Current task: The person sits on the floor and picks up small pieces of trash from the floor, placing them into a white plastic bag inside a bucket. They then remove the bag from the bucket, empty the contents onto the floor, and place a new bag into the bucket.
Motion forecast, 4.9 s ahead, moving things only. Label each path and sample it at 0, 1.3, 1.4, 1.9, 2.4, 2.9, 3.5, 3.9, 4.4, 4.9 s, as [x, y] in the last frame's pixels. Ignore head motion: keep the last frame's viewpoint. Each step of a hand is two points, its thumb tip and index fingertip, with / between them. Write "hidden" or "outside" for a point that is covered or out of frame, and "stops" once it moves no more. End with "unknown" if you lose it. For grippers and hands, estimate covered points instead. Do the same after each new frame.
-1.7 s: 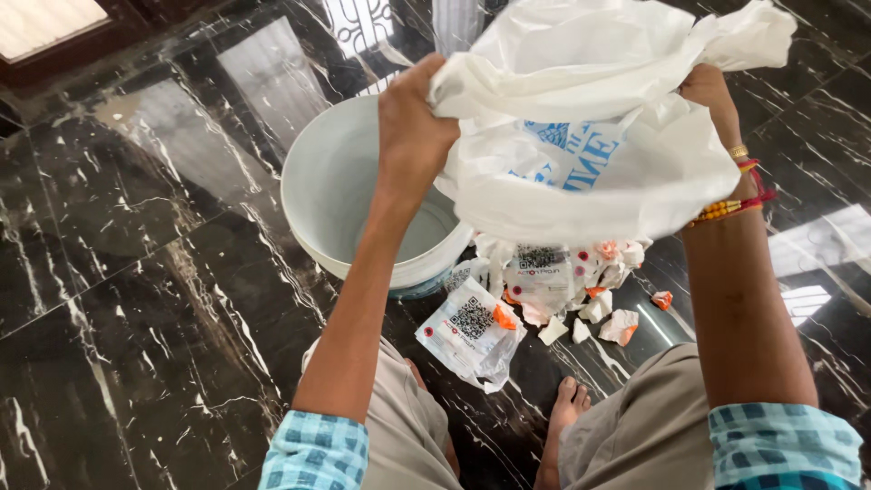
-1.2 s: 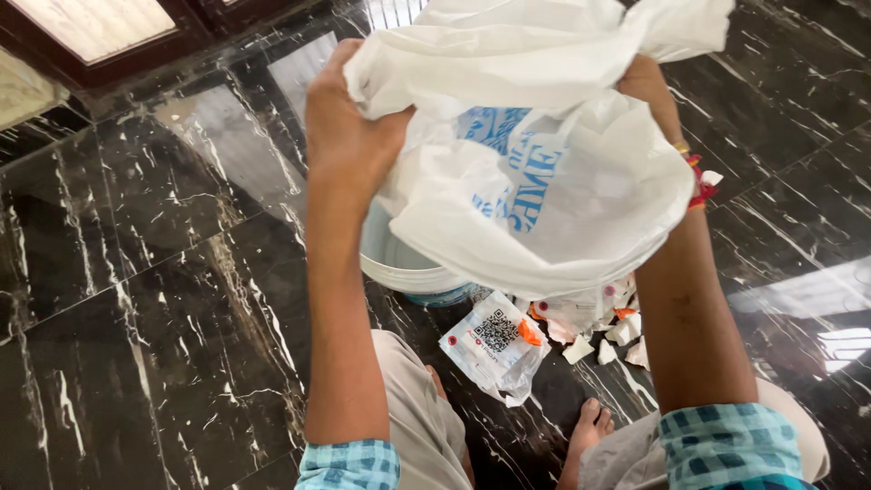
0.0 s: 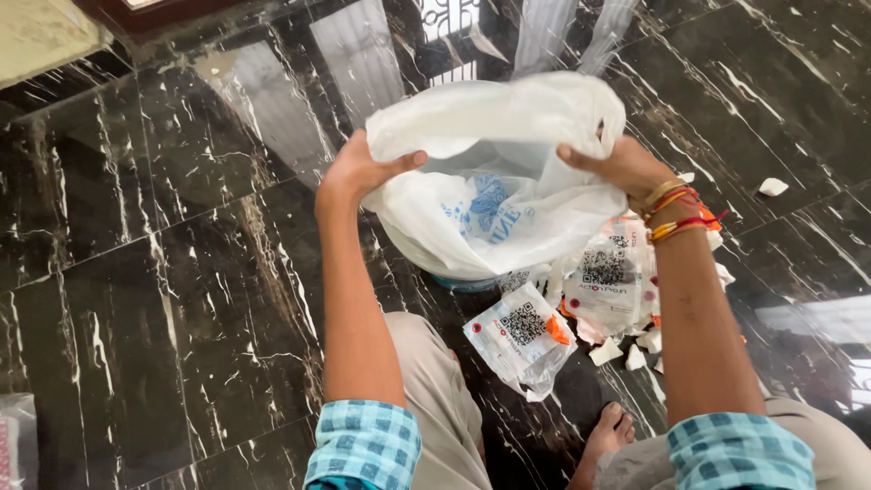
large white plastic bag with blue print: [490, 177] [463, 167] [465, 166] [483, 175] [478, 188] [475, 187] [474, 205] [472, 201] [474, 192] [472, 193]
left hand: [427, 165]/[395, 135] [374, 136]/[367, 149] [366, 148]/[365, 168] [352, 186]/[359, 196] [341, 179]/[345, 185] [340, 178]/[356, 168] [358, 229]/[380, 234] [359, 233]/[377, 237] [365, 203]/[375, 214] [353, 206]/[355, 217]
right hand: [563, 153]/[568, 151] [552, 148]/[542, 139] [563, 158]/[553, 146] [605, 198]/[580, 195] [595, 242]/[577, 234] [582, 256]/[568, 256] [563, 266]/[548, 260] [573, 248]/[558, 248] [584, 179]/[581, 183] [574, 209]/[578, 201]

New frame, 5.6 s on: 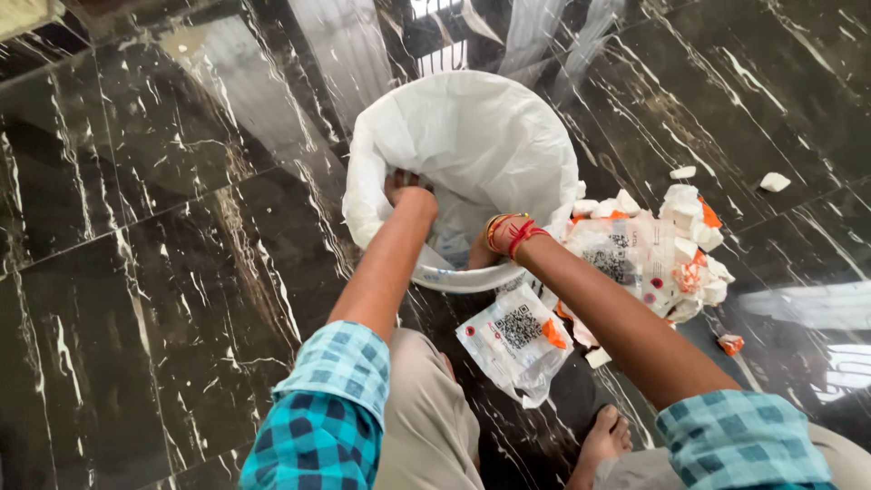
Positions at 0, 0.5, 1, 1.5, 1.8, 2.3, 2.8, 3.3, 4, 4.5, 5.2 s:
large white plastic bag with blue print: [463, 177] [463, 184] [471, 185] [468, 182] [466, 182] [485, 181] stops
white pouch with QR code and red dot: [510, 332] [510, 332] [510, 332] [510, 332] [510, 332] [510, 332] [510, 332] [507, 334] [527, 281] [775, 144] [634, 127]
left hand: [431, 190]/[435, 176] [447, 266]/[452, 259] [448, 201]/[443, 180] [440, 199]/[449, 182] [441, 245]/[442, 240] [446, 133]/[439, 107] [384, 140]/[332, 93] [361, 150]/[361, 114] [394, 144]/[378, 98] [398, 153]/[390, 101] [400, 160]/[390, 97]
right hand: [462, 276]/[482, 260] [483, 200]/[484, 169] [496, 253]/[500, 242] [487, 204]/[486, 162] [496, 248]/[501, 239] [601, 128]/[599, 118] [536, 297]/[549, 280] [516, 297]/[533, 279] [546, 287]/[557, 268] [791, 140]/[778, 126] [610, 158]/[613, 150]

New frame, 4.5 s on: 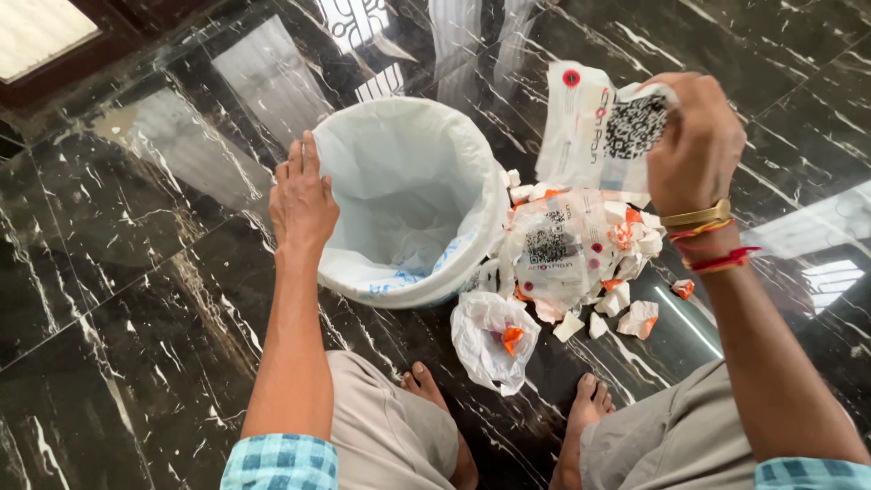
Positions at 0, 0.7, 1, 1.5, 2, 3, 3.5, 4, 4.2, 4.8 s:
white pouch with QR code and red dot: [606, 131] [467, 143] [465, 152] [406, 221] stops
white pouch with QR code and red dot: [550, 248] [550, 248] [550, 248] [550, 248] [548, 248] [556, 140] [452, 168] [414, 232] stops
small white plastic bag with pink logo: [493, 340] [493, 340] [493, 340] [493, 340] [493, 340] [493, 340] [493, 340] [493, 340] [493, 340] [508, 316]
orange and white scrap: [512, 338] [512, 338] [512, 338] [512, 338] [512, 338] [512, 338] [512, 338] [512, 338] [512, 338] [516, 318]
right hand: [669, 106]/[655, 96] [515, 153]/[515, 146] [502, 164]/[488, 149] [516, 151]/[518, 127] [587, 232]/[580, 232] [581, 137]/[567, 124] [496, 172]/[491, 130] [526, 230]/[523, 217] [532, 273]/[528, 270] [508, 288]/[506, 278]

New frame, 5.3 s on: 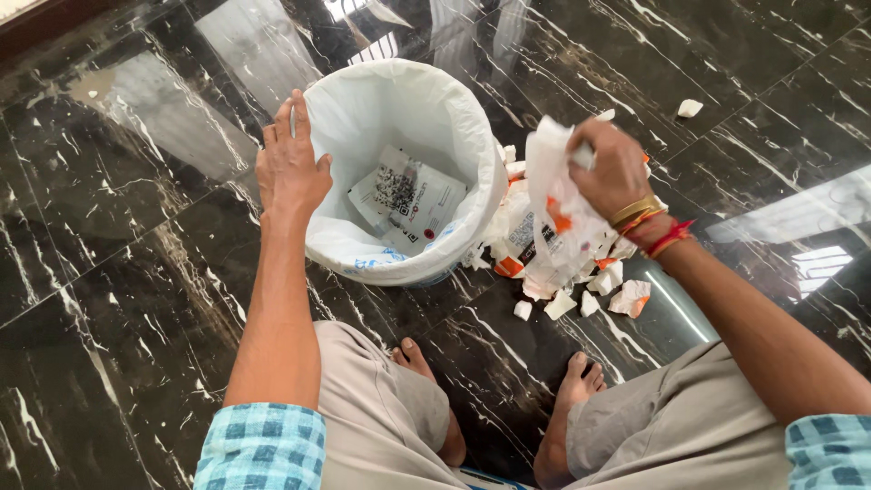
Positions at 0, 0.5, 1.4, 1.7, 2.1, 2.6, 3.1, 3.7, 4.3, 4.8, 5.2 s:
small white plastic bag with pink logo: [561, 197] [551, 126] [425, 169] [394, 205] stops
orange and white scrap: [557, 215] [520, 218] [510, 246] [510, 246] [512, 246] [525, 225] [469, 150] [442, 173] stops
small translucent wrapper with QR code: [475, 257] [475, 257] [475, 257] [475, 257] [475, 257] [475, 257] [475, 257] [475, 257] [475, 263] [548, 171] [392, 162]
right hand: [575, 163]/[575, 143] [607, 41]/[578, 41] [490, 164]/[461, 149] [553, 153]/[543, 149] [520, 272]/[506, 258] [521, 231]/[527, 229] [473, 165]/[489, 147] [484, 247]/[488, 229] [495, 259]/[497, 248] [573, 181]/[573, 168] [477, 188]/[481, 172]

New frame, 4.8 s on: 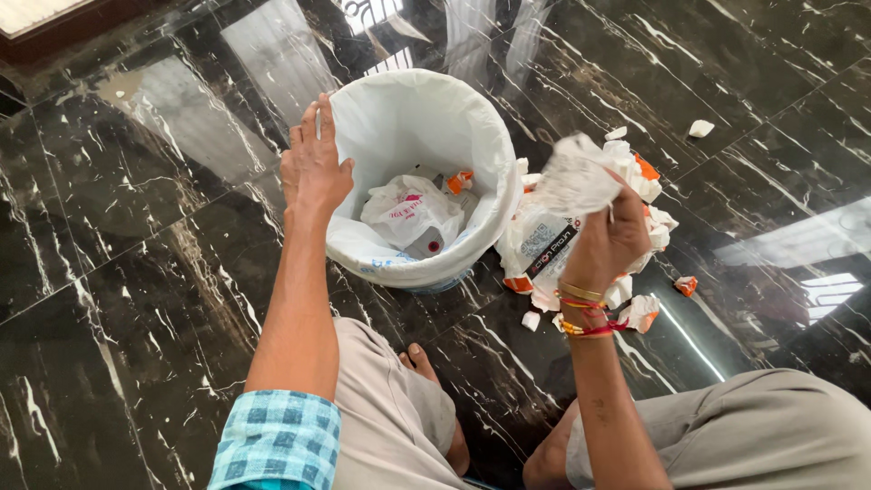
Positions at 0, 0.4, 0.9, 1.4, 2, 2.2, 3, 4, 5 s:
small translucent wrapper with QR code: [577, 177] [433, 163] stops
orange and white scrap: [517, 284] [517, 284] [518, 284] [525, 265] [460, 191] hidden hidden hidden hidden
white foam chunk: hidden hidden hidden hidden hidden hidden [592, 128] [576, 115] [576, 115]
small whitish wrapper: hidden hidden hidden hidden hidden hidden [512, 262] [438, 154] hidden
right hand: [591, 193]/[591, 180] [498, 195]/[503, 180] [529, 283]/[526, 270] [532, 267]/[534, 262] [488, 205]/[489, 183] [526, 207]/[514, 196] [503, 268]/[508, 253] [456, 180]/[463, 133] [566, 254]/[561, 249]

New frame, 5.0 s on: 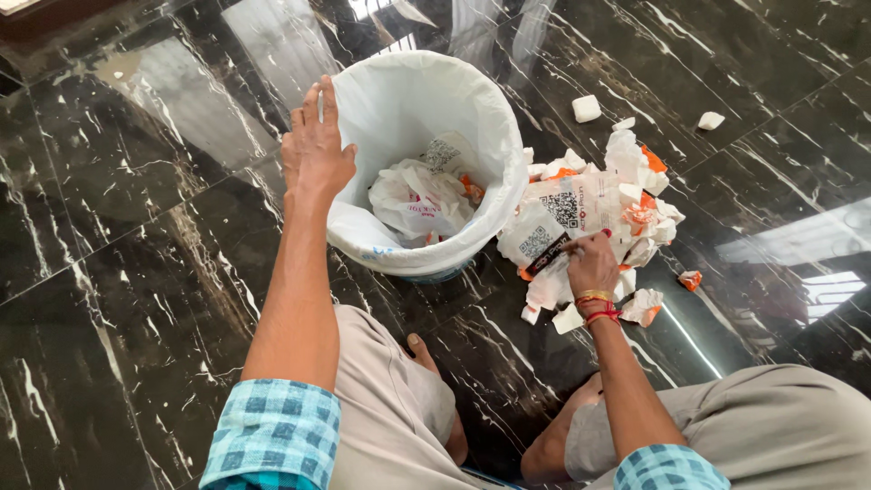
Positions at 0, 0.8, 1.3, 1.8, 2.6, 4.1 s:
white pouch with black stripe: [547, 250] [590, 112] [462, 128] [433, 162] stops
white pouch with QR code and red dot: [582, 206] [582, 206] [582, 206] [582, 206] [576, 225] [442, 167]
right hand: [570, 251]/[564, 246] [594, 136]/[605, 131] [480, 157]/[489, 149] [513, 180]/[519, 163] [589, 246]/[596, 246] [479, 113]/[499, 90]

